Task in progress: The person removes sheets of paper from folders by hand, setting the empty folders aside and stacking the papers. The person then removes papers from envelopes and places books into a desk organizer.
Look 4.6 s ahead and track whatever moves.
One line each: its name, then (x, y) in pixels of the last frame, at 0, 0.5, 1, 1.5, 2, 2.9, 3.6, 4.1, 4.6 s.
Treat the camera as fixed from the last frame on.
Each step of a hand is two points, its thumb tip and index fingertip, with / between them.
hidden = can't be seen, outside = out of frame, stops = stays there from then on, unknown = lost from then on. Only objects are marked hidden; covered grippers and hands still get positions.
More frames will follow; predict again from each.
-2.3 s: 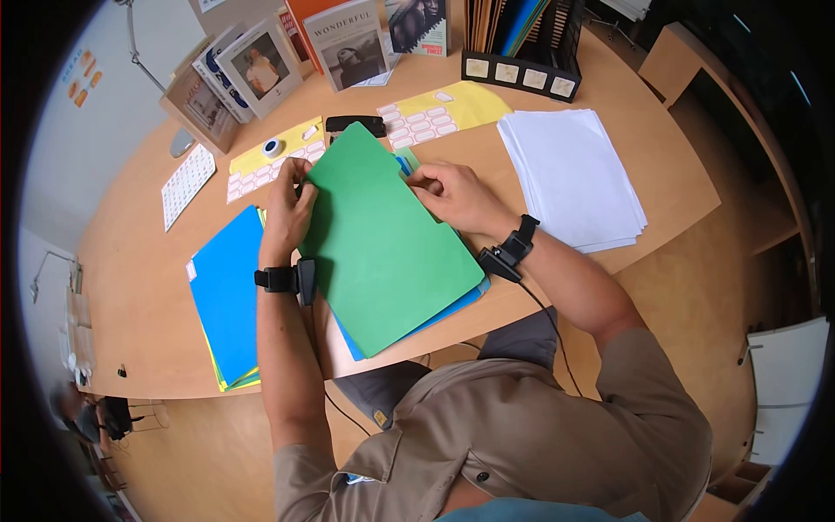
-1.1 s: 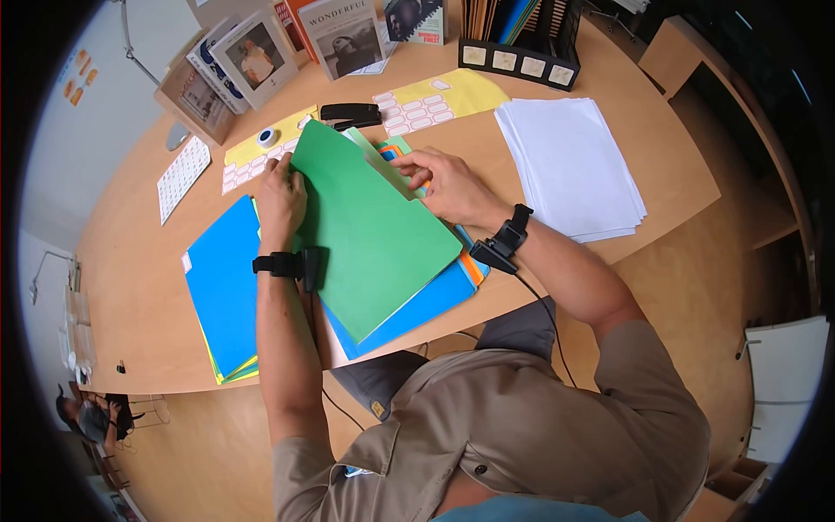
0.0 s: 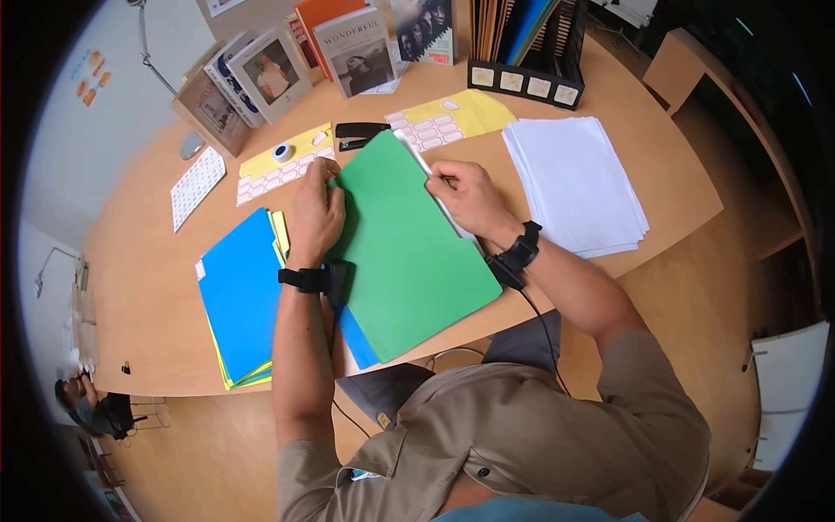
green file folder: (407, 248) (221, 281) (226, 316) (238, 299) stops
white paper sheets: (428, 215) (500, 153) (583, 170) (581, 177) (576, 185) stops
left hand: (330, 188)/(333, 169) (210, 179)/(219, 161) (209, 238)/(212, 241) (213, 243)/(210, 232) (355, 239)/(342, 199) (358, 246)/(333, 197) (356, 237)/(332, 205) (348, 231)/(330, 209) (337, 257)/(300, 231)
right hand: (423, 182)/(426, 189) (571, 88)/(557, 92) (611, 138)/(602, 142) (609, 148)/(605, 154) (572, 116)/(580, 120) (420, 211)/(427, 214) (421, 212)/(426, 209) (416, 228)/(422, 201) (416, 229)/(420, 199)

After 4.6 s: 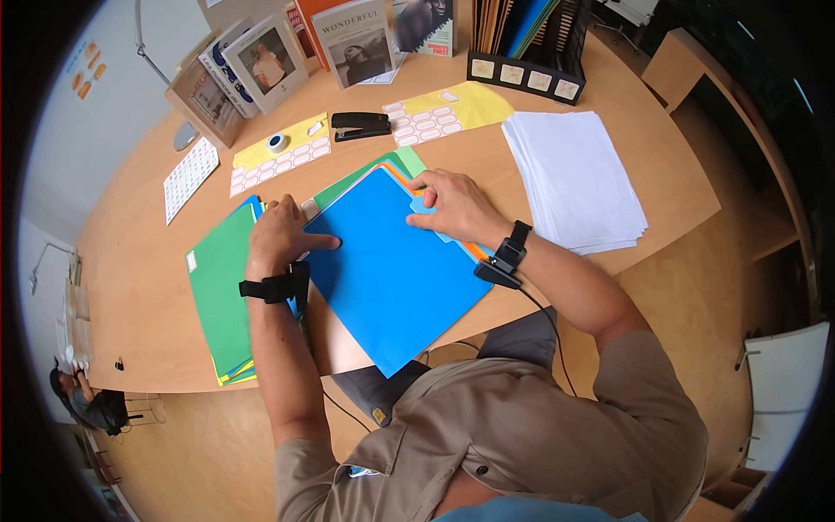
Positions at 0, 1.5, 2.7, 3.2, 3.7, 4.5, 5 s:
blue file folder: (394, 266) (383, 240) (396, 253) (405, 246) (400, 266) (405, 275) (225, 277)
white paper sheets: hidden hidden hidden (436, 210) (443, 217) (454, 219) (577, 144)
left hand: (332, 249)/(295, 223) (294, 179)/(306, 185) (321, 183)/(330, 180) (339, 192)/(344, 158) (339, 196)/(343, 176) (344, 196)/(348, 182) (170, 201)/(168, 214)
right hand: (414, 221)/(418, 191) (418, 186)/(414, 185) (414, 193)/(407, 200) (427, 164)/(424, 172) (430, 163)/(430, 179) (429, 162)/(431, 174) (597, 114)/(587, 113)

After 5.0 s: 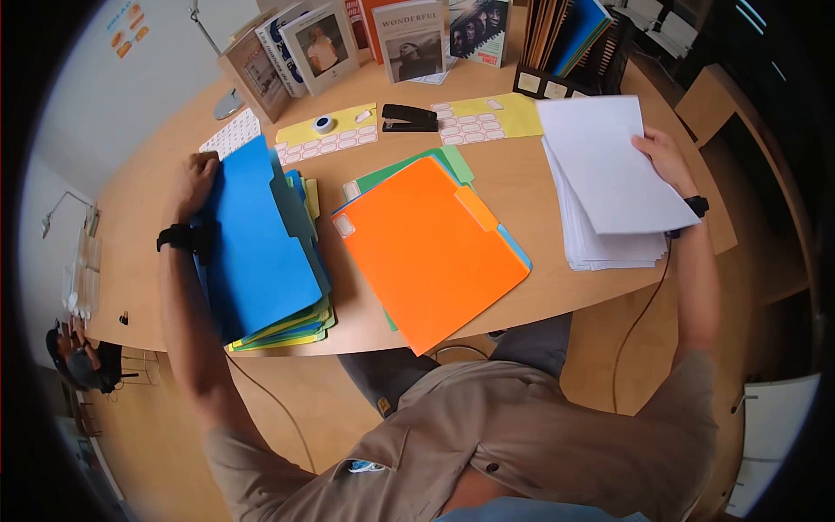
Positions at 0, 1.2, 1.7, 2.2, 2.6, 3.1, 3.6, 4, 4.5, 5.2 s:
blue file folder: (258, 241) (268, 255) stops
orange file folder: (431, 251) (431, 251) (431, 251) (431, 251) (435, 253) (429, 253) (433, 249) (418, 211) (425, 212) (430, 215)
white paper sheets: (611, 164) (607, 196) stops
left hand: (212, 161)/(207, 174) (323, 171)/(298, 146) (454, 198)/(464, 195) (462, 209)/(474, 197) (388, 231)/(375, 187) (380, 238)/(356, 195) (360, 202)/(356, 190) (358, 141)/(356, 137) (360, 137)/(362, 140) (358, 149)/(369, 149)
right hand: (631, 138)/(622, 136) (561, 140)/(553, 154) (445, 196)/(455, 205) (450, 197)/(443, 210) (463, 195)/(472, 195) (469, 205)/(474, 192) (468, 200)/(472, 185) (467, 184)/(467, 178) (465, 176)/(464, 175) (469, 173)/(462, 169)

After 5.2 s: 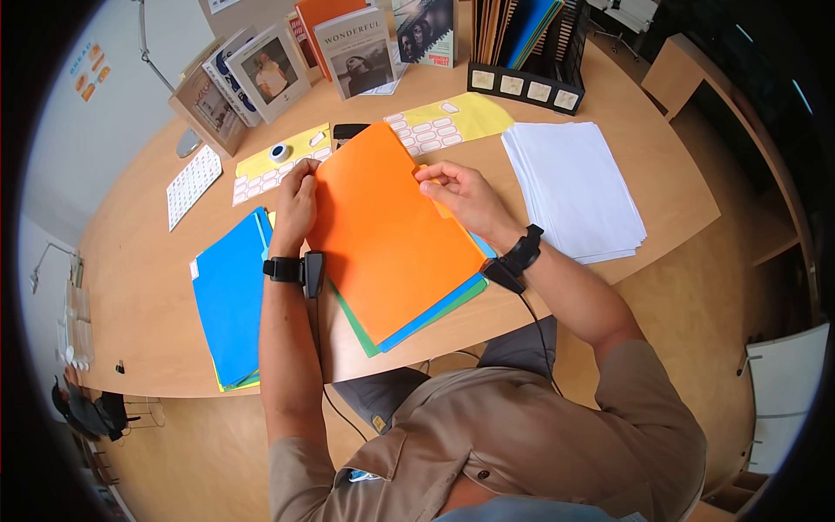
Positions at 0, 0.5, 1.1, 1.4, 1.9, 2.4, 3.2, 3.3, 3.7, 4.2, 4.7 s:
orange file folder: (391, 235) (396, 241) (399, 249) (404, 249) (399, 251) (377, 263) (232, 304) (233, 305) (239, 300) stops
blue file folder: (403, 262) (403, 262) (403, 262) (403, 262) (403, 262) (403, 262) (403, 262) (403, 262) (403, 262) (403, 262) (394, 248)
white paper sheets: hidden hidden hidden (430, 210) (428, 203) (415, 181) (579, 185) stops
left hand: (311, 178)/(322, 175) (318, 178)/(327, 184) (325, 181)/(336, 179) (345, 187)/(352, 168) (333, 186)/(331, 176) (312, 185)/(312, 158) (210, 233)/(215, 232) (214, 235)/(219, 229) (224, 241)/(225, 228) (346, 231)/(324, 188) (334, 224)/(318, 194)
right hand: (424, 188)/(418, 183) (427, 179)/(408, 191) (420, 196)/(409, 203) (430, 180)/(429, 191) (437, 172)/(440, 186) (460, 146)/(459, 156) (617, 146)/(616, 151) (616, 151)/(616, 157) (611, 154)/(616, 162) (508, 142)/(512, 143) (427, 198)/(426, 198)

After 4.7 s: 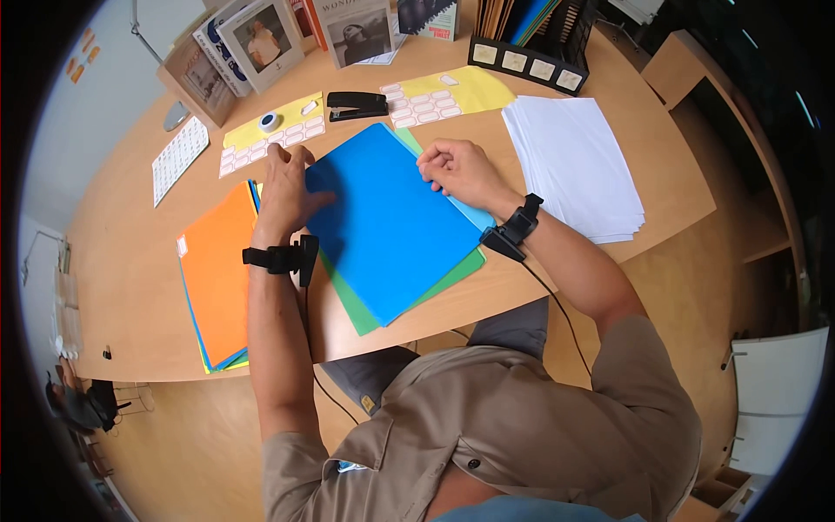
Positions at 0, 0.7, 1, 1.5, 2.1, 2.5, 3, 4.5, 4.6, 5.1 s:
blue file folder: (389, 221) (371, 209) (366, 212) (368, 212) (364, 218) (369, 217) (398, 212) (233, 271) (242, 273) (222, 278)
white paper sheets: hidden hidden hidden hidden hidden hidden (421, 177) (579, 116) (589, 122) (575, 164)
left hand: (325, 195)/(309, 164) (279, 156)/(279, 143) (281, 157)/(284, 155) (284, 157)/(284, 160) (282, 158)/(282, 160) (285, 157)/(287, 158) (328, 168)/(337, 131) (206, 222)/(206, 198) (207, 228)/(213, 197) (201, 215)/(206, 183)
right hand: (424, 170)/(423, 170) (424, 165)/(419, 161) (421, 174)/(415, 162) (420, 178)/(410, 180) (420, 205)/(404, 191) (419, 200)/(408, 197) (434, 142)/(435, 156) (621, 107)/(613, 108) (629, 120)/(623, 120) (615, 143)/(614, 147)

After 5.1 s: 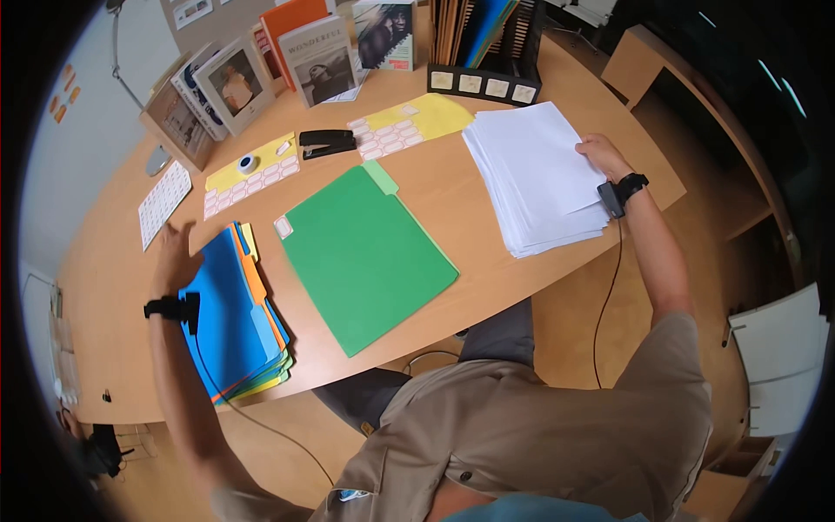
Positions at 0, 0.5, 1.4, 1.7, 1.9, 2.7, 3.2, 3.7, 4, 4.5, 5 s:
green file folder: (364, 256) (364, 256) (367, 254) (378, 258) (380, 259) (369, 258) (369, 260) (373, 257) (371, 258) (376, 256) (205, 300)
white paper sheets: hidden hidden hidden hidden hidden hidden (356, 178) (354, 173) (367, 173) (389, 173) (545, 158)
left hand: (190, 256)/(192, 225) (314, 237)/(296, 195) (297, 224)/(291, 199) (295, 224)/(300, 209) (299, 221)/(302, 205) (287, 198)/(294, 181) (292, 197)/(297, 189) (300, 207)/(301, 207) (295, 203)/(298, 199) (295, 207)/(296, 198) (152, 241)/(157, 228)
right hand: (574, 146)/(574, 151) (582, 138)/(585, 131) (392, 210)/(391, 187) (392, 212)/(391, 188) (392, 211)/(391, 188) (396, 167)/(394, 176) (381, 206)/(371, 182) (378, 204)/(369, 179) (380, 218)/(373, 207) (411, 158)/(416, 164) (564, 127)/(559, 128)

